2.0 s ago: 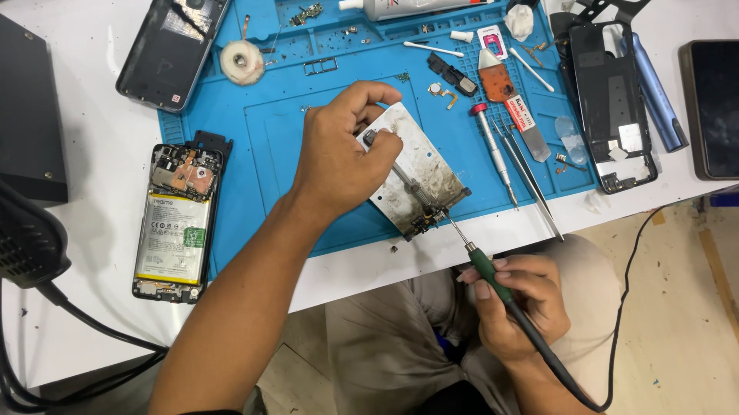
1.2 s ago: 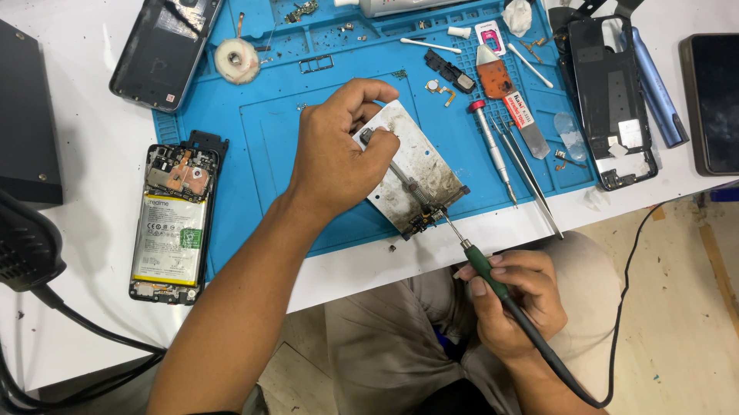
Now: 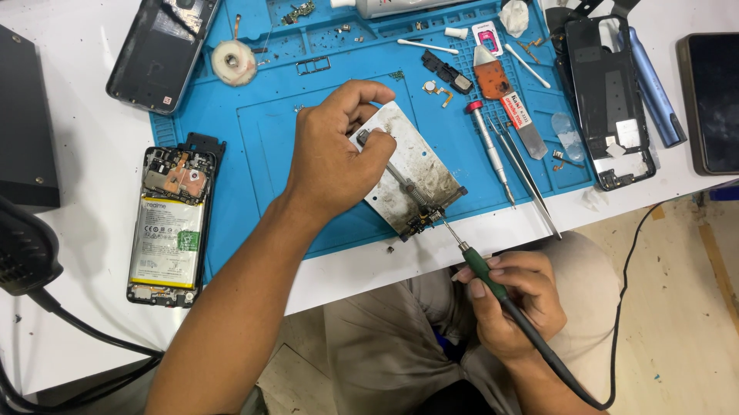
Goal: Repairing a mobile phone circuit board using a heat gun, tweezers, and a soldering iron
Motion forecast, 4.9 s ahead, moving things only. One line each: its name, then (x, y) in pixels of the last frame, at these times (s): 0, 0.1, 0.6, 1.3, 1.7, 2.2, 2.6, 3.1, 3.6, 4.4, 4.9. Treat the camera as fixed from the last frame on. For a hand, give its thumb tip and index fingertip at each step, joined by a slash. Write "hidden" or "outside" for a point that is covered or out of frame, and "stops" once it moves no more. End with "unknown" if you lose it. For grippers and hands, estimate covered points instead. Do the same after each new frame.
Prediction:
right hand: (481, 279)/(496, 278) (482, 280)/(497, 279) (480, 277)/(497, 276) (478, 278)/(493, 277) (478, 281)/(493, 278) (483, 281)/(498, 278) (479, 279)/(494, 276) (468, 272)/(487, 270) stops

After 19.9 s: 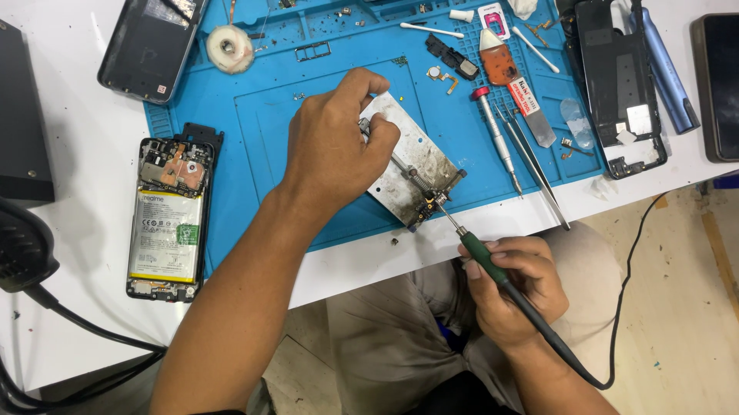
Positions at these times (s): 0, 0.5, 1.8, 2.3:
green and black soldering iron: (505, 284) (504, 284) (567, 288) (548, 262)
left hand: (377, 119)/(384, 92) (376, 119)/(384, 92) (390, 123)/(385, 97) (396, 118)/(386, 99)
right hand: (475, 261)/(497, 262) (474, 262)/(495, 262) (538, 267)/(549, 264) (524, 261)/(542, 253)

